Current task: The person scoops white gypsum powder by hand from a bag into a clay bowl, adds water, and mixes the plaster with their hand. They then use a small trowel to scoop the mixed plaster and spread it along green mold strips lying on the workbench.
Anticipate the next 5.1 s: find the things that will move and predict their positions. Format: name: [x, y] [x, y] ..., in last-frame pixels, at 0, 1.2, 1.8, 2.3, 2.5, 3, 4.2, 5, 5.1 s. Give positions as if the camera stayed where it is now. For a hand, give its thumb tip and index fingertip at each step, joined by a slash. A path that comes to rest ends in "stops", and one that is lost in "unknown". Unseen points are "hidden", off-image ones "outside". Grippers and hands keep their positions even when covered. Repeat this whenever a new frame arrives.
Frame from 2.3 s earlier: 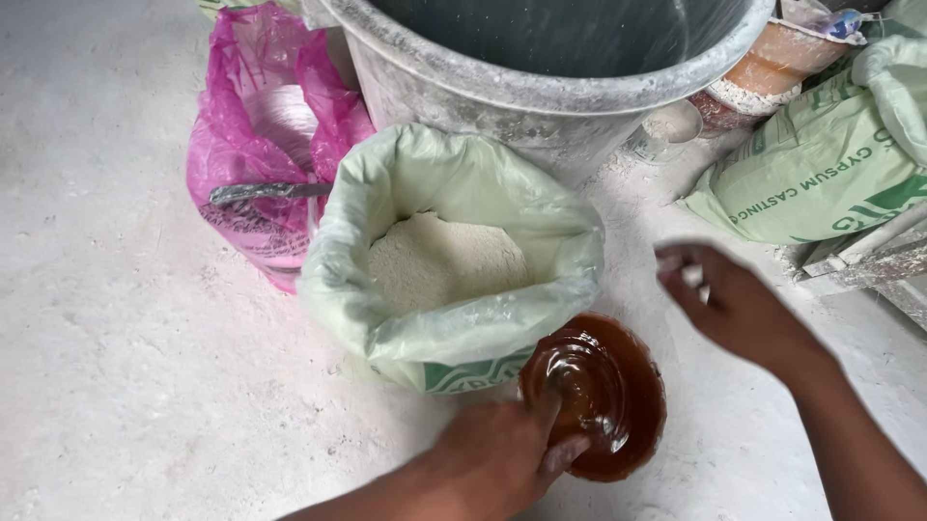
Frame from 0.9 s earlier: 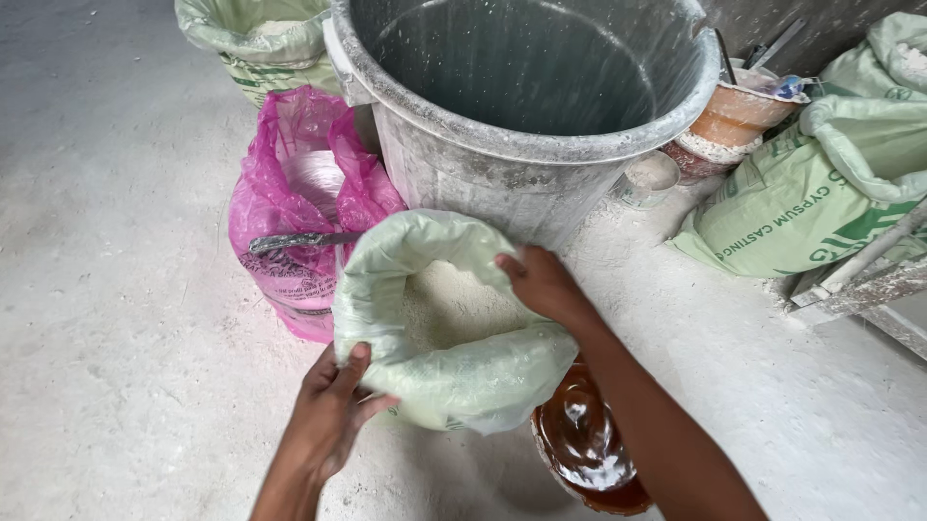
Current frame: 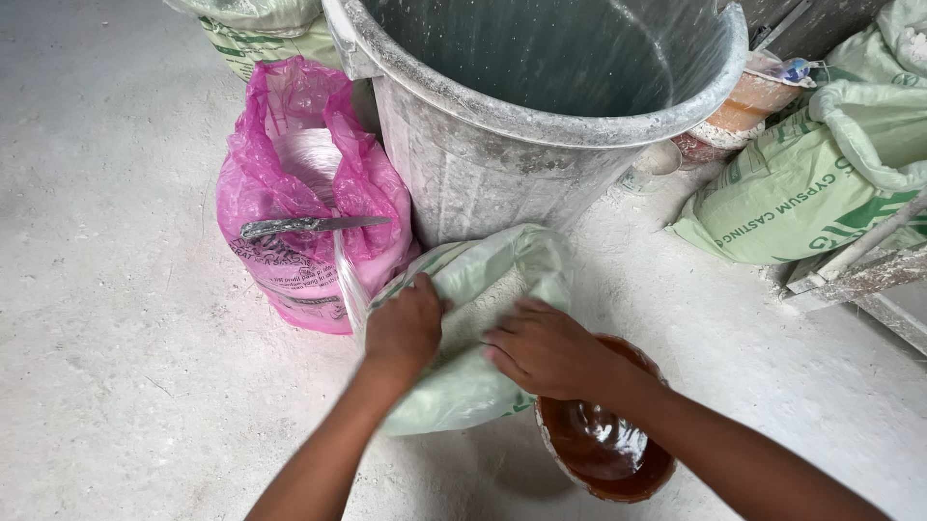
left hand: [448, 303]/[423, 273] [443, 287]/[446, 234] [493, 163]/[487, 161] [422, 222]/[375, 183] [419, 287]/[381, 246] [435, 251]/[413, 225] [528, 298]/[490, 242] [485, 297]/[462, 253] [448, 305]/[433, 260]
right hand: [487, 351]/[499, 342] [480, 291]/[489, 288] [499, 278]/[481, 283] [444, 300]/[446, 275] [444, 293]/[455, 285] [423, 347]/[423, 366] [562, 363]/[558, 345] [609, 352]/[605, 340] [562, 324]/[553, 314]

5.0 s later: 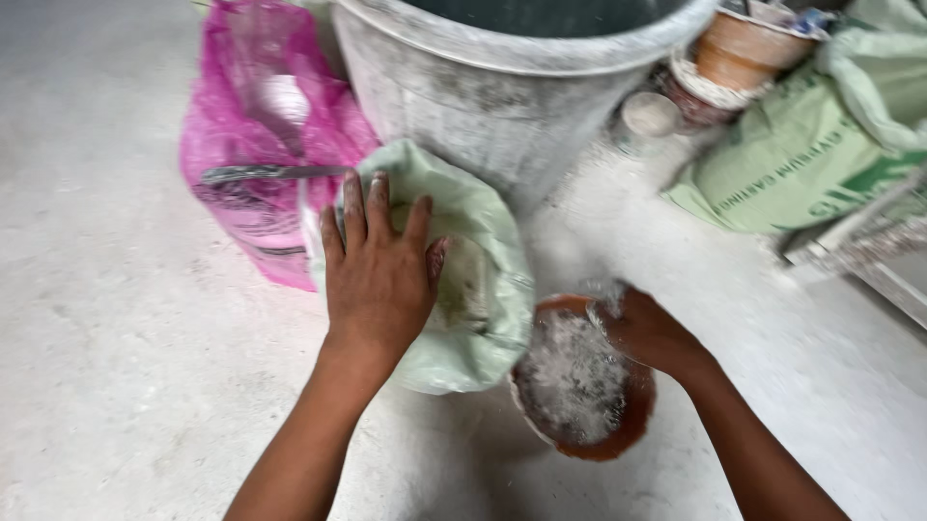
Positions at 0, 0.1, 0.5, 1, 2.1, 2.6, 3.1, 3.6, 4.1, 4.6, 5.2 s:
open pale green bag of gypsum powder: [435, 269] [435, 269] [427, 277] [427, 276] [425, 272] [425, 272] [419, 277] [415, 280] [432, 286] [432, 277] [432, 277]
left hand: [442, 240]/[419, 194] [407, 250]/[393, 205] [382, 266]/[394, 214] [404, 253]/[396, 212] [542, 304]/[531, 258] [409, 256]/[396, 204] [376, 264]/[396, 207] [413, 250]/[407, 213] [428, 240]/[409, 208] [501, 258]/[478, 206] [534, 300]/[513, 251]
right hand: [586, 308]/[585, 298] [534, 277]/[529, 269] [417, 285]/[435, 284] [433, 273]/[412, 285] [580, 376]/[585, 364] [449, 297]/[456, 259] [424, 341]/[445, 337] [431, 321]/[450, 313] [426, 262]/[407, 270] [513, 291]/[511, 269] [579, 378]/[577, 363]

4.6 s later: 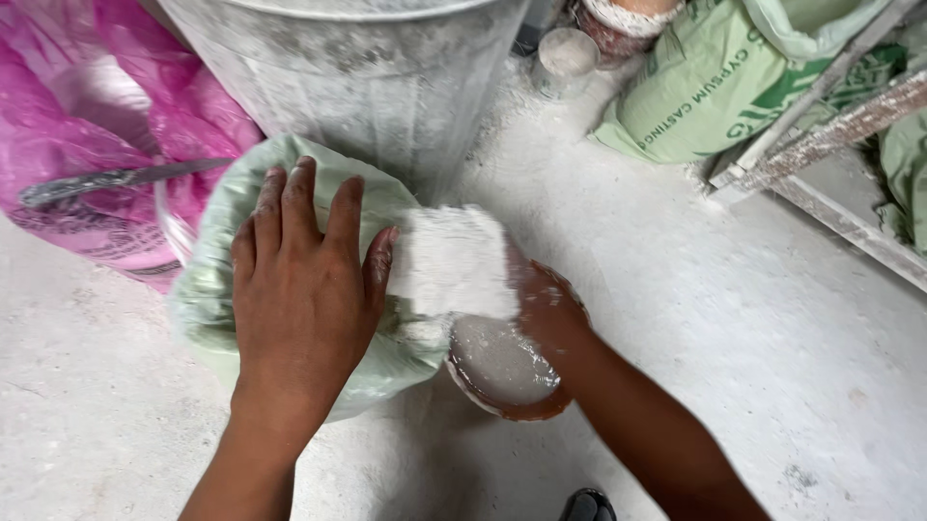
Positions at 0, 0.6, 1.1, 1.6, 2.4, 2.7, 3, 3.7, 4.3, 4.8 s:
open pale green bag of gypsum powder: [319, 275] [319, 275] [319, 275] [296, 285] [300, 279] [315, 280] [314, 279] [301, 276] [325, 275] [321, 282]
left hand: [387, 239]/[350, 183] [439, 278]/[410, 226] [304, 243]/[287, 187] [274, 245]/[281, 198] [295, 205]/[264, 159] [336, 200]/[307, 156] [328, 199]/[298, 159] [401, 232]/[385, 191] [267, 245]/[247, 173] [253, 262]/[261, 172]
right hand: [432, 265]/[430, 240] [520, 338]/[518, 322] [370, 294]/[359, 256] [381, 318]/[379, 295] [323, 270]/[316, 251] [321, 292]/[311, 270] [341, 282]/[331, 259] [509, 323]/[501, 297] [349, 293]/[334, 260] [369, 309]/[365, 293]

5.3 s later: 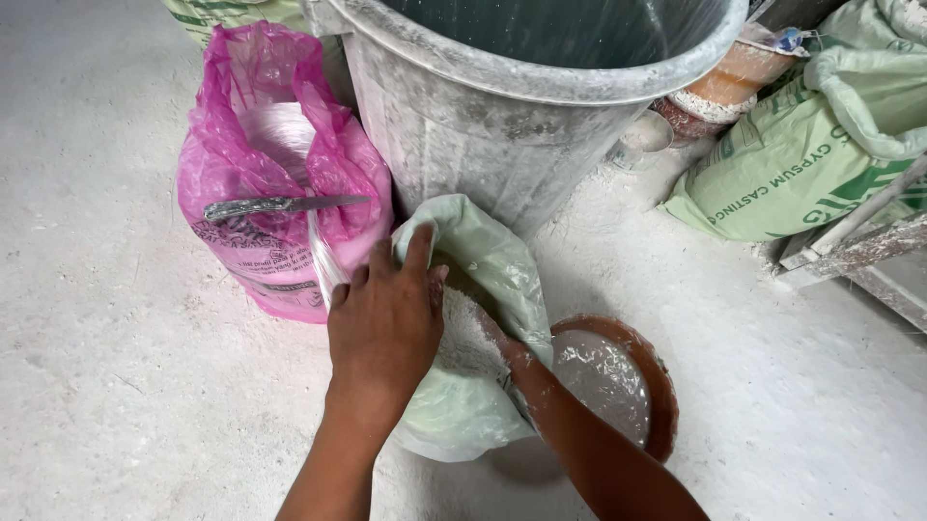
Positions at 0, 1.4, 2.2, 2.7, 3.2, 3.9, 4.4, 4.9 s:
left hand: [439, 274]/[420, 223] [463, 283]/[438, 230] [426, 310]/[439, 240] [424, 277]/[421, 233] [494, 287]/[465, 237] [527, 313]/[511, 272] [417, 272]/[412, 224] [400, 302]/[417, 241]
right hand: [447, 311]/[433, 306] [563, 319]/[558, 295] [440, 345]/[437, 335] [442, 293]/[434, 285] [572, 341]/[561, 331] [622, 374]/[611, 376] [453, 336]/[448, 330] [440, 350]/[435, 349]

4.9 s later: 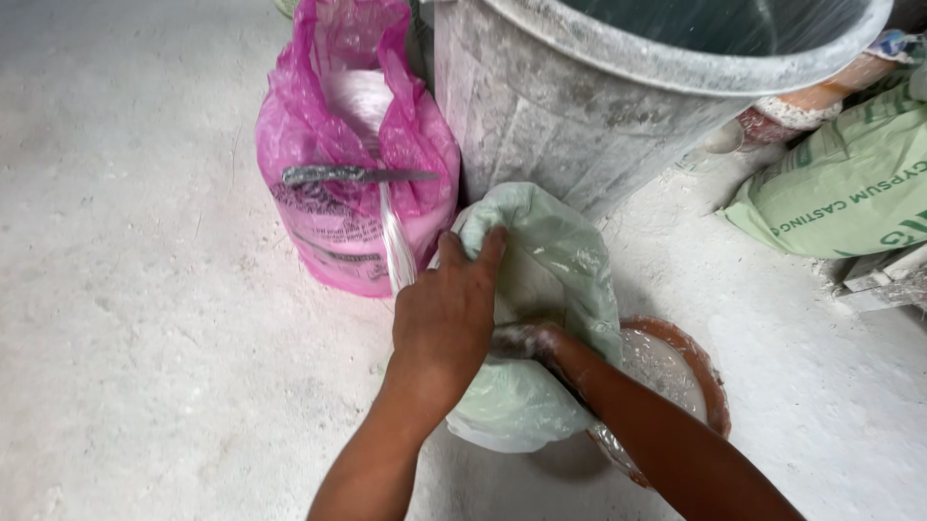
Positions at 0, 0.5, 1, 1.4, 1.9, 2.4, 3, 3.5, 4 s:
open pale green bag of gypsum powder: [519, 318] [516, 317] [536, 321] [544, 320] [544, 320] [544, 320] [544, 320] [536, 322] [552, 324]
left hand: [470, 286]/[491, 226] [474, 295]/[507, 225] [499, 282]/[507, 224] [559, 266]/[546, 207] [628, 289]/[616, 237] [629, 289]/[610, 237] [544, 267]/[526, 209] [530, 283]/[527, 226] [571, 293]/[556, 231]
right hand: [483, 338]/[476, 336] [468, 317]/[458, 313] [473, 319]/[458, 311] [596, 343]/[579, 335] [634, 375]/[621, 369] [642, 371]/[631, 363] [476, 300]/[480, 271] [467, 334]/[466, 306] [482, 305]/[469, 291]

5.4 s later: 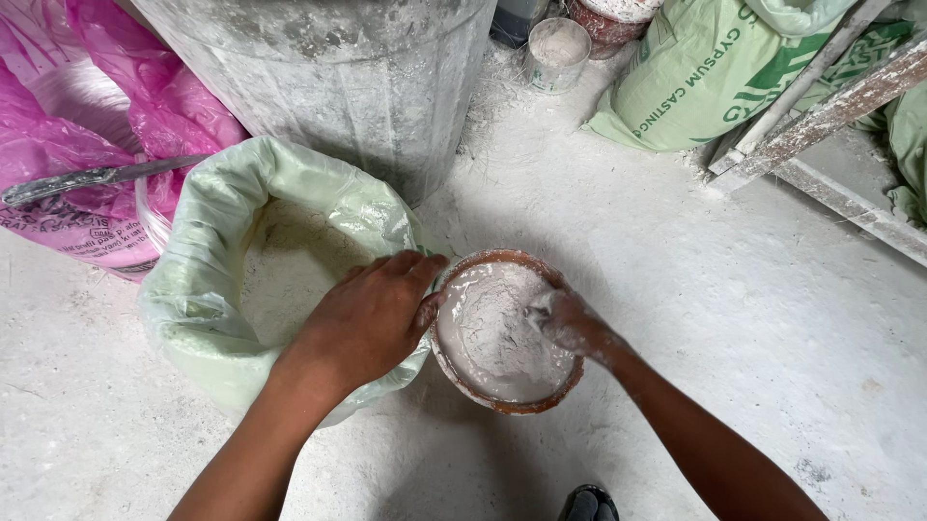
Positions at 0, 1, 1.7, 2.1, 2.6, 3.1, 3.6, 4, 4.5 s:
open pale green bag of gypsum powder: [290, 278] [290, 278] [330, 262] [327, 276] [328, 280] [294, 279] stops
left hand: [437, 301]/[441, 261] [349, 271]/[336, 224] [242, 248]/[253, 190] [273, 244]/[281, 192] [301, 230]/[266, 185] [409, 271]/[403, 224] [467, 406]/[452, 401] [453, 377]/[428, 322] [448, 385]/[435, 359]
right hand: [531, 318]/[525, 313] [428, 274]/[446, 222] [341, 265]/[349, 232] [331, 318]/[341, 292] [336, 290]/[352, 269] [515, 309]/[509, 313] [504, 343]/[506, 342] [534, 316]/[530, 310] [525, 306]/[515, 287]

